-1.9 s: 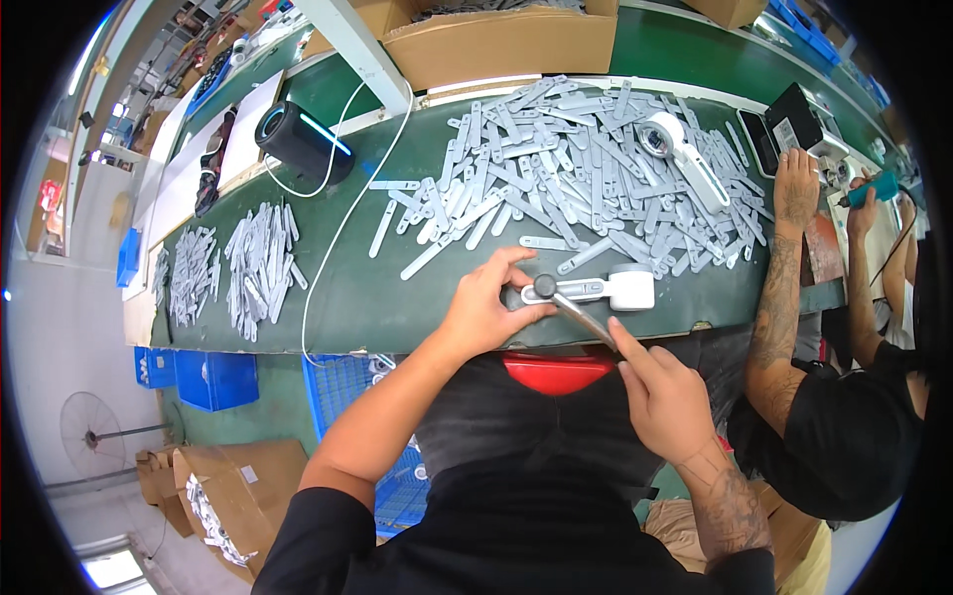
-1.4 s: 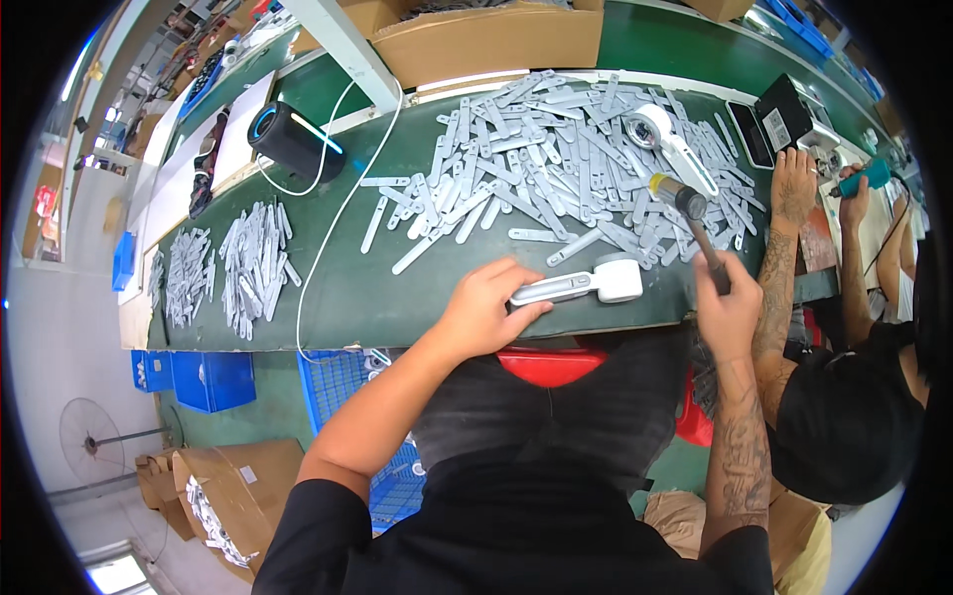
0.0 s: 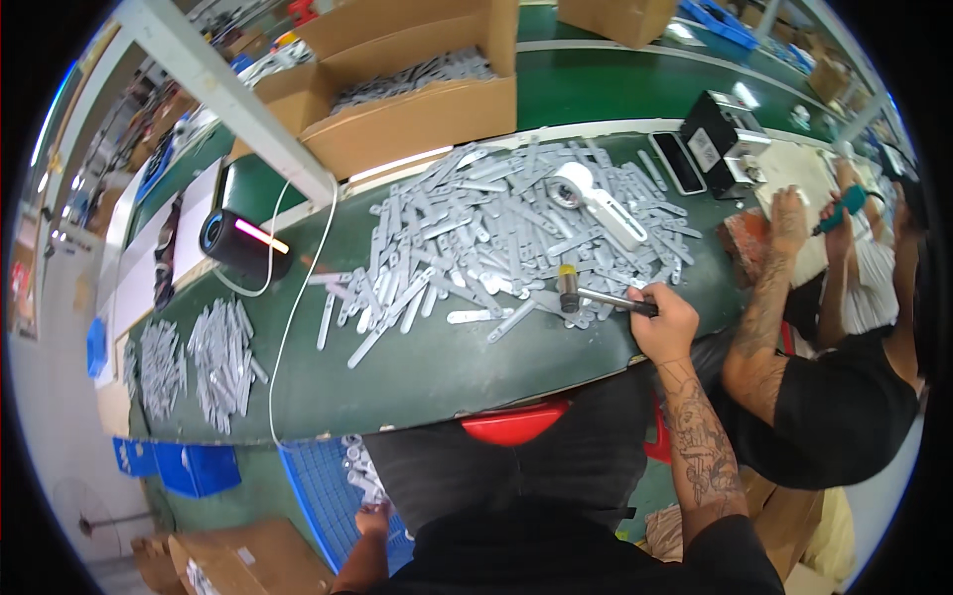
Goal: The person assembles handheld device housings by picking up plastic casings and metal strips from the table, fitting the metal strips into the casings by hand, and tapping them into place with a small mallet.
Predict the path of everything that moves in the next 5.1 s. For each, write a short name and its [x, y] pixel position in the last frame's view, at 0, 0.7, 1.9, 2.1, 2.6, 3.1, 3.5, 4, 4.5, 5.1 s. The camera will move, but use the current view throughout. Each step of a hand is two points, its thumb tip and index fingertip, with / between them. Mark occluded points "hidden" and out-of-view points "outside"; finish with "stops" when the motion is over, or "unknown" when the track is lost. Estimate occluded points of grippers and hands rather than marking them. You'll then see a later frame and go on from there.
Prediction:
small mallet with yellow tip: [603, 299] [603, 238] [638, 233] [528, 355] [524, 343] [556, 283] [549, 287] [542, 287] [585, 369] [592, 369]
white handheld fan casing: [599, 202] [586, 238] [545, 348] [545, 348] [545, 348] [528, 352] [539, 349] [542, 349] [546, 346] [533, 354]
gray metal strip: hidden hidden [614, 277] [538, 383] [502, 406] [449, 340] [507, 362] [511, 359] [513, 358] [505, 361]
left hand: [381, 498]/[375, 505] [387, 461]/[389, 472] [525, 340]/[519, 316] [539, 391]/[545, 359] [506, 404]/[516, 379] [463, 340]/[465, 319] [513, 361]/[521, 348] [523, 365]/[527, 348] [523, 363]/[517, 356] [497, 377]/[483, 350]
right hand: [632, 289]/[645, 297] [593, 284]/[619, 274] [634, 297]/[640, 291] [569, 387]/[568, 378] [527, 389]/[538, 378] [558, 322]/[569, 313] [557, 320]/[567, 311] [562, 327]/[570, 313] [613, 416]/[607, 373] [612, 413]/[607, 366]

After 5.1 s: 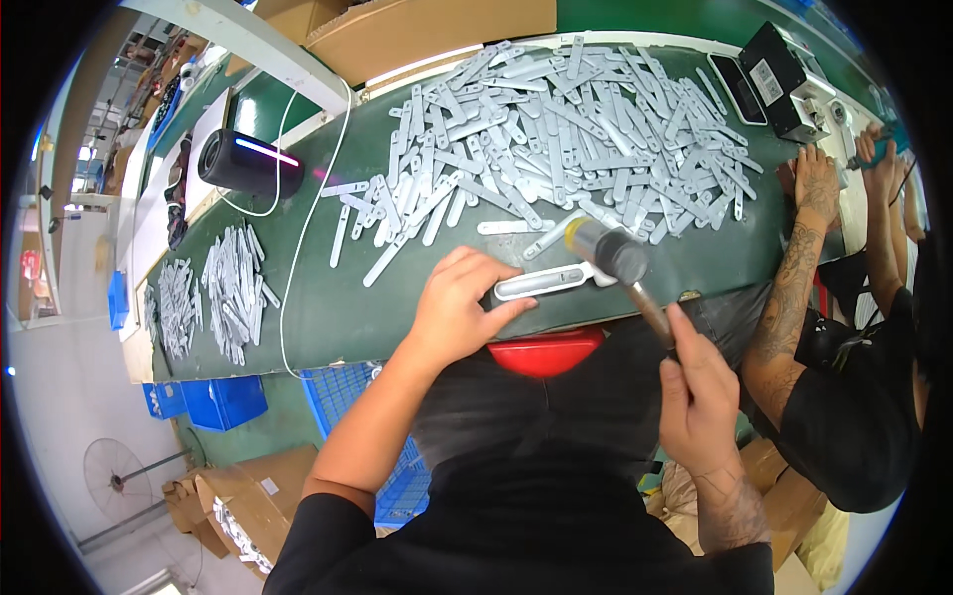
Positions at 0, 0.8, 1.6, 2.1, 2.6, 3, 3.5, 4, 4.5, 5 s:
small mallet with yellow tip: [643, 300] [554, 304] [672, 203] [687, 196] [650, 208] [630, 216] [620, 224] [614, 222] [656, 255] [660, 247]
white handheld fan casing: [575, 275] [574, 267] [307, 349] [405, 413] hidden hidden hidden hidden hidden hidden
white handheld fan casing: hidden hidden hidden hidden [664, 103] [664, 103] [650, 107] [639, 83] [564, 294] [574, 292]
left hand: [530, 300]/[516, 267] [524, 301]/[501, 260] [335, 390]/[313, 379] [426, 430]/[426, 432] [426, 396]/[426, 389] [408, 426]/[421, 428] [666, 116]/[615, 112] [641, 88]/[618, 86] [542, 315]/[535, 285] [501, 313]/[502, 300]
right hand: [659, 356]/[661, 300] [604, 355]/[582, 305] [696, 229]/[701, 216] [703, 226]/[706, 216] [681, 234]/[689, 227] [671, 231]/[678, 230] [662, 226]/[674, 236] [659, 226]/[674, 238] [688, 219]/[701, 230] [685, 215]/[699, 229]

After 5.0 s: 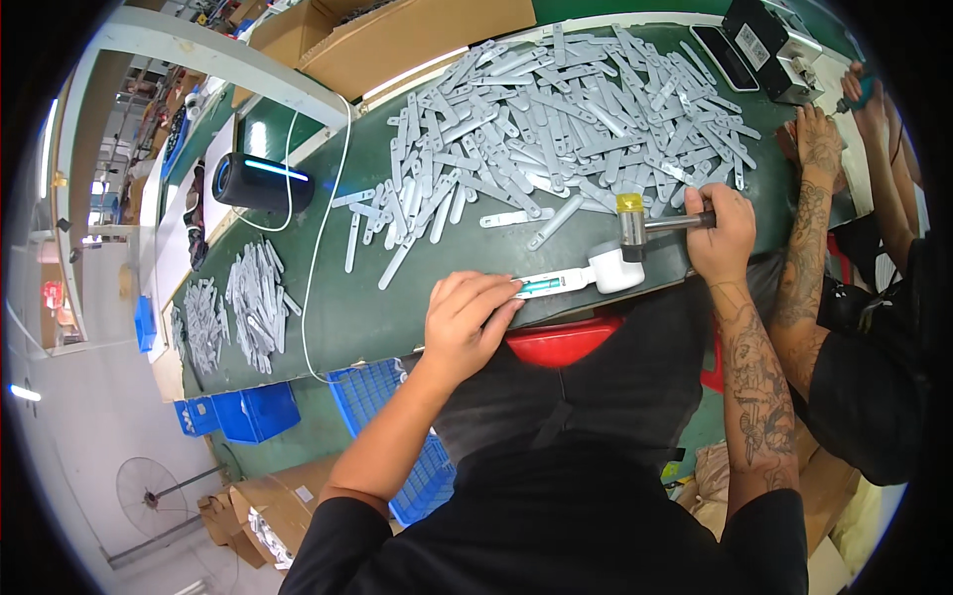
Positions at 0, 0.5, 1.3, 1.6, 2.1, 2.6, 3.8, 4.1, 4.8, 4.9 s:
small mallet with yellow tip: [664, 225] [650, 226] [636, 223] [634, 222] [652, 227] [644, 218] [675, 283] [698, 278] [641, 298] [638, 300]
white handheld fan casing: [581, 277] [578, 277] [606, 259] [606, 259] [631, 259] [625, 254] [634, 256] [631, 256] stops
gray metal strip: hidden hidden hidden hidden [586, 264] [599, 265] [603, 265] [606, 264] [591, 270] [590, 271]
left hand: [511, 303]/[510, 290] [522, 302]/[523, 290] [611, 145]/[603, 138] [608, 137]/[601, 131] [594, 264]/[597, 250] [611, 271]/[612, 258] [620, 272]/[611, 262] [624, 276]/[611, 252] [588, 292]/[572, 272] [588, 292]/[572, 271]
right hand: [685, 189]/[702, 203] [680, 192]/[698, 207] [675, 195]/[693, 210] [675, 197]/[688, 213] [684, 190]/[700, 206] [683, 189]/[697, 205] [698, 348]/[701, 295] [717, 342]/[720, 291] [684, 350]/[677, 298] [678, 351]/[664, 301]

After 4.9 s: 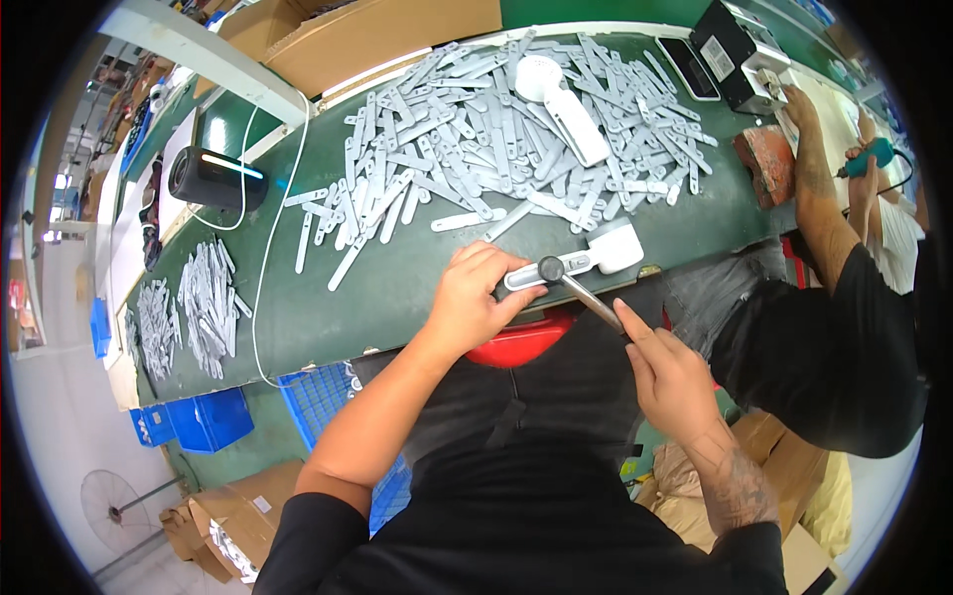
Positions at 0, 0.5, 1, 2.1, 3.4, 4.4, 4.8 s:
small mallet with yellow tip: [590, 300] [613, 294] [585, 292] [628, 151] [630, 158] [641, 160] [646, 154]
gray metal strip: [542, 272] [540, 269] [544, 266] [568, 274] [566, 259] hidden hidden
left hand: [539, 293]/[523, 272] [538, 289]/[523, 273] [537, 285]/[520, 266] [554, 289]/[559, 264] [559, 278]/[569, 253] [417, 396]/[421, 393] [411, 390]/[418, 382]
right hand: [631, 350]/[616, 301] [635, 353]/[625, 303] [621, 346]/[609, 293] [658, 193]/[666, 191] [651, 189]/[663, 191] [659, 193]/[673, 193] [641, 176]/[662, 179]

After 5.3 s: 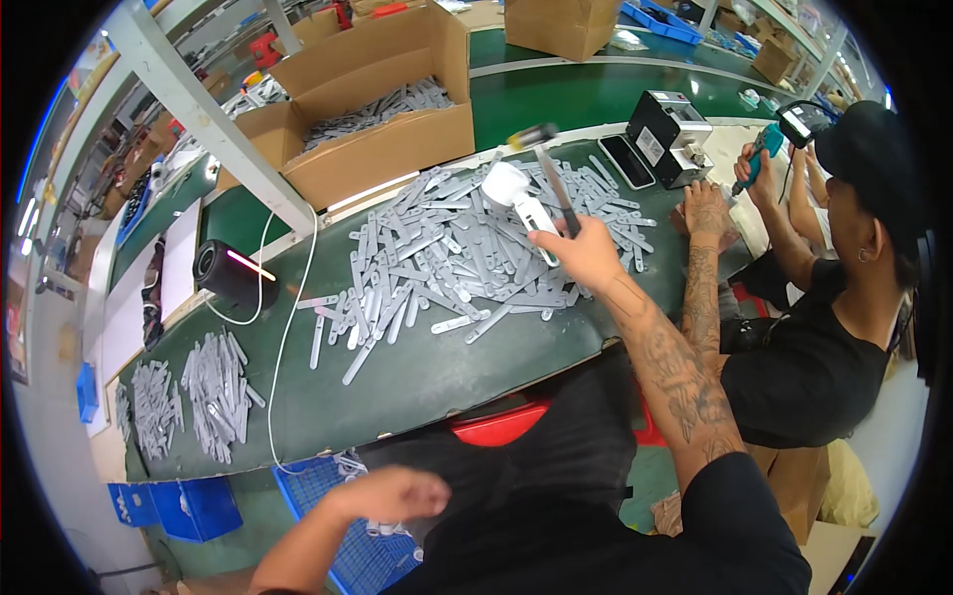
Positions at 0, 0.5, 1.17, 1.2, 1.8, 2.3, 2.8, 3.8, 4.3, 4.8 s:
small mallet with yellow tip: [552, 181] [603, 344] [628, 221] [618, 233] [540, 288] [531, 281] [556, 309] [546, 347] [538, 350] [516, 367]
white handheld fan casing: [524, 208] [517, 365] [533, 338] [533, 338] [528, 336] stops
gray metal strip: hidden hidden [592, 273] [580, 281] [502, 337] [500, 344] [502, 346] [495, 350] [498, 350] [504, 345]
left hand: [434, 513]/[438, 505] [513, 392]/[509, 373] [522, 338]/[523, 306] [524, 331]/[523, 300] [500, 342]/[507, 321] [509, 345]/[511, 333] [513, 347]/[511, 339] [491, 365]/[477, 345] [496, 365]/[480, 350] [495, 366]/[463, 328]
right hand: [529, 246]/[548, 237] [578, 376]/[588, 360] [612, 267]/[617, 271] [601, 282]/[607, 286] [545, 328]/[558, 311] [539, 322]/[551, 305] [579, 347]/[575, 317] [588, 389]/[576, 346] [586, 393]/[564, 353] [568, 405]/[542, 367]

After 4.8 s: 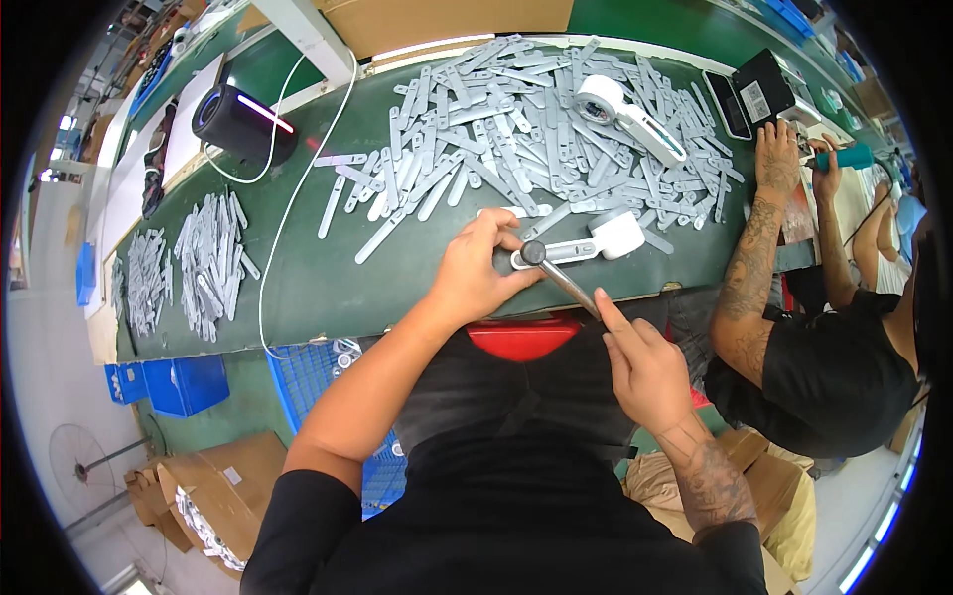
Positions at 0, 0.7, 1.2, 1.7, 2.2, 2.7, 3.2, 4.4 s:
small mallet with yellow tip: [566, 283] [749, 278] [661, 126] [607, 267] [539, 375] [525, 290] [517, 307] [637, 262]
white handheld fan casing: [584, 247] [515, 307] [355, 419] hidden hidden hidden hidden hidden
white handheld fan casing: [628, 118] [628, 118] [631, 121] [574, 193] [592, 281] [596, 263] [597, 266] [587, 261]
gray metal strip: [555, 253] [475, 322] hidden hidden hidden hidden hidden hidden
left hand: [538, 274]/[513, 221] [454, 345]/[453, 305] [346, 420]/[338, 416] [434, 360]/[434, 339] [541, 296]/[552, 262] [531, 286]/[535, 265] [538, 284]/[541, 265] [496, 223]/[491, 216]
right hand: [610, 343]/[599, 293] [718, 301]/[740, 272] [656, 169]/[681, 146] [594, 274]/[616, 261] [578, 334]/[590, 317] [577, 294]/[570, 263] [569, 291]/[562, 266] [646, 269]/[654, 254]

